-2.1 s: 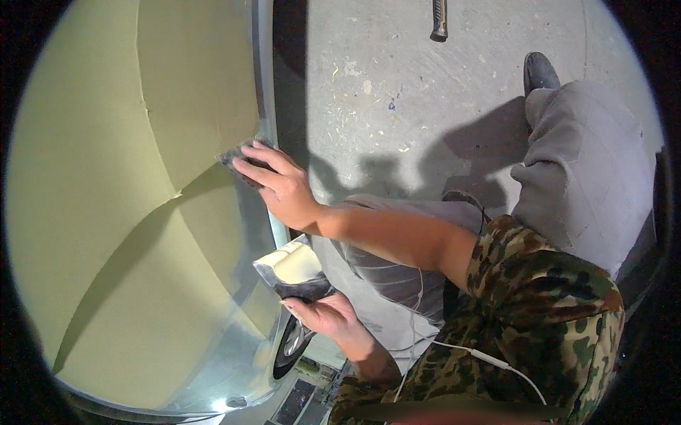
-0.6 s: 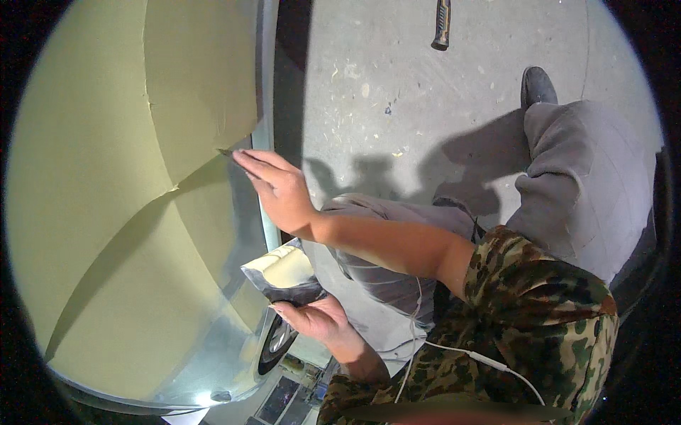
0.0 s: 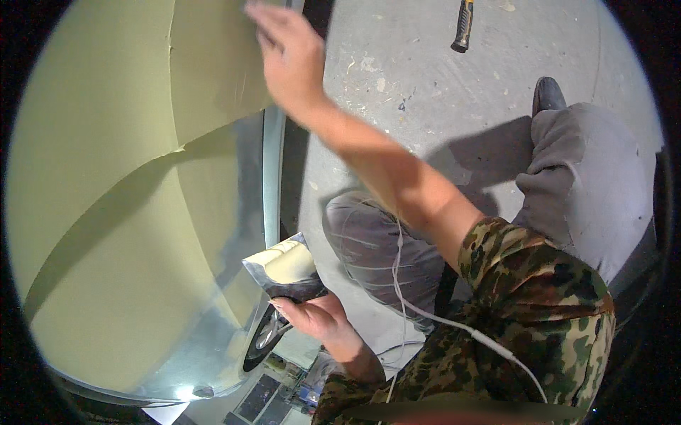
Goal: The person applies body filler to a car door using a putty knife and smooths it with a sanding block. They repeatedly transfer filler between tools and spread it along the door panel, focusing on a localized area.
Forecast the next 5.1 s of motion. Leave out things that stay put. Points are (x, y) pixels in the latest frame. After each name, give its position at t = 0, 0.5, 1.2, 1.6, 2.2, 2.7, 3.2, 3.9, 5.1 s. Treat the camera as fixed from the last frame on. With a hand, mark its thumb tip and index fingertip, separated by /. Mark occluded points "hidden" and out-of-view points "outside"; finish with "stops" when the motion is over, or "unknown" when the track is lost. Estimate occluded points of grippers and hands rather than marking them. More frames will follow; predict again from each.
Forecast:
gray metal putty spreader: (260, 15) (261, 131) outside (225, 101) (271, 42) (205, 66) outside (212, 107) outside
metal spreader loaded with yellow filler: (284, 270) (284, 267) (284, 263) (285, 264) (291, 247) (287, 249) (289, 249) hidden (287, 251)
left hand: (270, 305)/(266, 266) (272, 303)/(269, 264) (267, 303)/(263, 261) (268, 301)/(264, 262) (269, 286)/(269, 244) stops
right hand: (263, 41)/(248, 14) (278, 148)/(257, 133) outside (237, 119)/(204, 107) (277, 66)/(267, 39) (216, 86)/(177, 69) (262, 3)/outside (229, 123)/(187, 121) outside

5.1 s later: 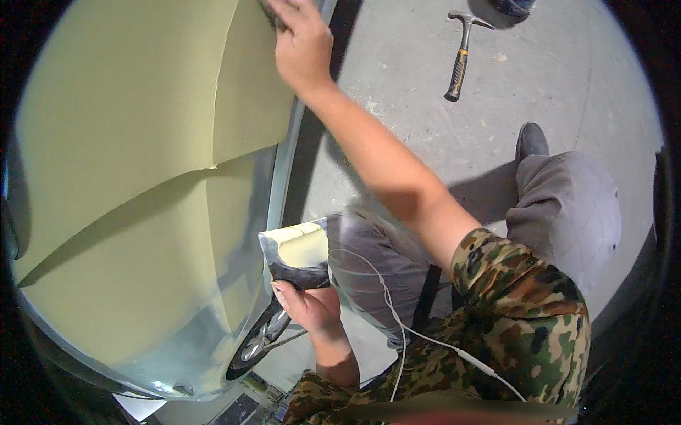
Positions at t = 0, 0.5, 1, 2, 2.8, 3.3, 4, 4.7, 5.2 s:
gray metal putty spreader: (277, 11) (260, 155) (294, 110) (282, 132) (256, 133) (273, 133) (314, 131) (256, 97) (251, 99)
metal spreader loaded with yellow filler: (297, 254) (298, 259) (305, 252) (322, 249) stops
left hand: (271, 289)/(274, 248) (271, 290)/(274, 253) (278, 282)/(282, 244) (299, 278)/(300, 249) (299, 277)/(302, 248) (296, 275)/(298, 246) stops
right hand: (285, 26)/outside (261, 172)/(240, 165) (296, 136)/(277, 119) (282, 156)/(268, 164) (263, 160)/(245, 172) (277, 157)/(260, 169) (315, 155)/(299, 159) (264, 123)/(243, 139) (263, 126)/(242, 141)

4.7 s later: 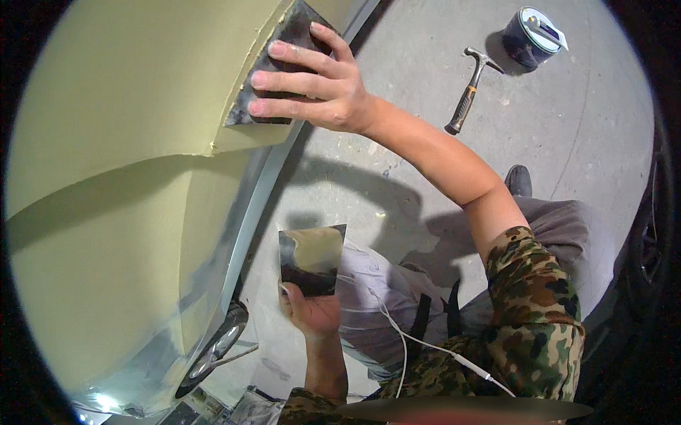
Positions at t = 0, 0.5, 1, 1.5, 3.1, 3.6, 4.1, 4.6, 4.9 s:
gray metal putty spreader: (284, 69) (285, 68) (304, 98) (290, 89) (349, 137) (349, 132) (311, 126) (321, 135) (298, 121)
metal spreader loaded with yellow filler: (311, 259) (312, 263) (316, 261) (316, 258) (315, 241) (302, 259) (257, 289) (261, 309) (265, 308)
left hand: (281, 292)/(283, 253) (282, 294)/(284, 256) (286, 290)/(290, 254) (286, 289)/(289, 255) (287, 258)/(296, 229) (279, 283)/(282, 250) (275, 298)/(237, 293) (245, 336)/(246, 299) (250, 338)/(256, 299)
right hand: (280, 105)/(254, 117) (287, 106)/(259, 118) (302, 127)/(281, 132) (286, 120)/(264, 127) (350, 153)/(340, 142) (353, 134)/(341, 123) (308, 133)/(311, 119) (317, 151)/(321, 132) (291, 129)/(301, 113)

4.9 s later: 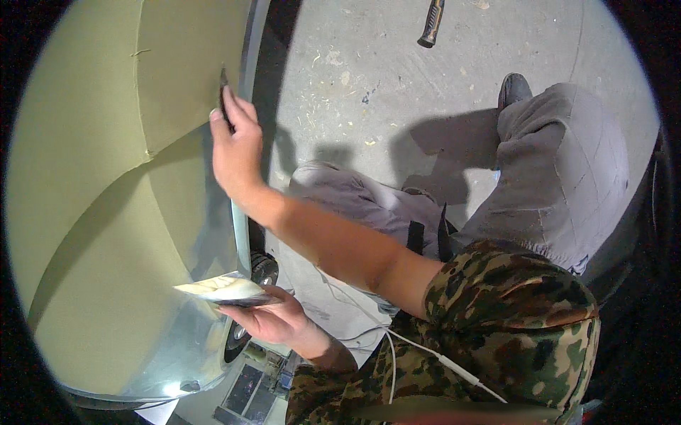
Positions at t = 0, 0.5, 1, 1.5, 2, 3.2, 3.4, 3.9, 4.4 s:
gray metal putty spreader: (225, 100) (247, 108) (218, 112) (268, 73) (228, 97) (289, 92) (274, 100) (254, 83) (269, 88)
metal spreader loaded with yellow filler: (227, 290) (231, 296) (231, 290) (238, 264) (239, 266) (260, 202) (263, 231) (257, 235) (260, 237)
left hand: (222, 316)/(214, 287) (225, 321)/(217, 291) (224, 317)/(215, 286) (246, 275)/(218, 268) (229, 291)/(222, 263) (252, 222)/(242, 198) (247, 255)/(247, 226) (244, 262)/(240, 234) (246, 268)/(241, 236)
right hand: (218, 113)/(228, 89) (251, 120)/(245, 107) (222, 128)/(221, 108) (270, 71)/(260, 66) (233, 110)/(231, 94) (300, 78)/(287, 80) (282, 91)/(268, 90) (245, 88)/(242, 78) (270, 87)/(259, 90)

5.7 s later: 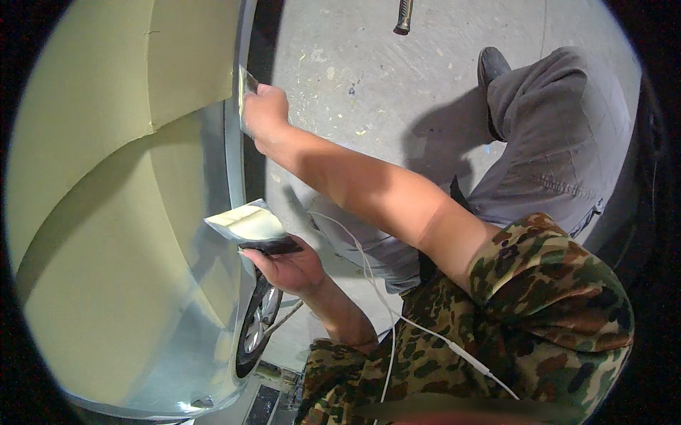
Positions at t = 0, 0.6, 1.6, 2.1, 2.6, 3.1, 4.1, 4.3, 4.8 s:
gray metal putty spreader: (247, 98) (241, 108) (223, 83) (258, 95) (239, 86) (220, 85) (287, 142) (284, 74) (259, 49)
metal spreader loaded with yellow filler: (252, 227) (252, 231) (246, 233) (247, 227) (246, 229) (242, 235) (239, 173) (236, 195) (240, 210)
left hand: (239, 257)/(235, 226) (238, 258)/(234, 229) (234, 264)/(230, 230) (231, 255)/(228, 227) (232, 257)/(230, 228) (229, 262)/(227, 234) (216, 201)/(216, 167) (219, 220)/(216, 189) (224, 235)/(223, 208)
right hand: (247, 95)/(238, 98) (241, 105)/(232, 104) (218, 95)/(211, 85) (260, 95)/(246, 88) (242, 84)/(232, 83) (217, 102)/(205, 98) (277, 142)/(260, 131) (290, 71)/(284, 73) (267, 41)/(260, 42)

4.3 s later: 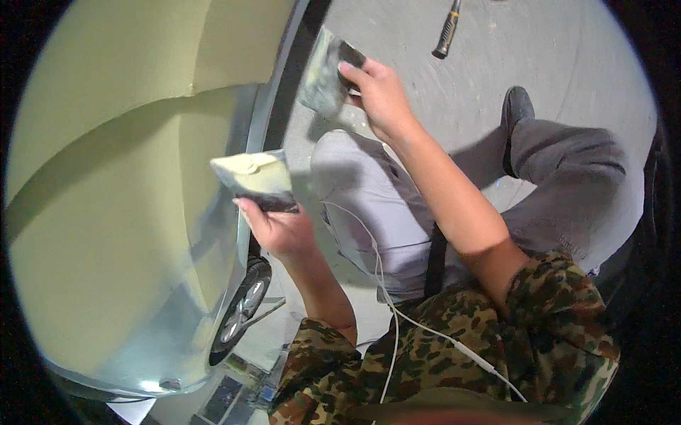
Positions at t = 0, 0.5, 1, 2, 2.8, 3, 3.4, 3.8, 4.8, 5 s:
gray metal putty spreader: (331, 73) (307, 44) (319, 44) (315, 86) (324, 113) (333, 73) (314, 64) (304, 68) (326, 103) (336, 91)
metal spreader loaded with yellow filler: (259, 181) (258, 197) (263, 197) (273, 180) (299, 160) (281, 180) (279, 194) (277, 197) (322, 157) (301, 170)
left hand: (237, 203)/(238, 171) (237, 219)/(241, 192) (243, 217)/(250, 188) (253, 198)/(260, 170) (290, 164)/(293, 148) (271, 182)/(270, 169) (264, 199)/(269, 184) (264, 204)/(267, 187) (306, 160)/(308, 144) (289, 173)/(292, 160)
right hand: (338, 73)/(331, 73) (317, 38)/(310, 37) (330, 39)/(324, 47) (329, 79)/(322, 81) (332, 94)/(332, 98) (351, 63)/(345, 67) (326, 63)/(320, 67) (314, 69)/(306, 77) (337, 90)/(344, 98) (341, 80)/(344, 89)

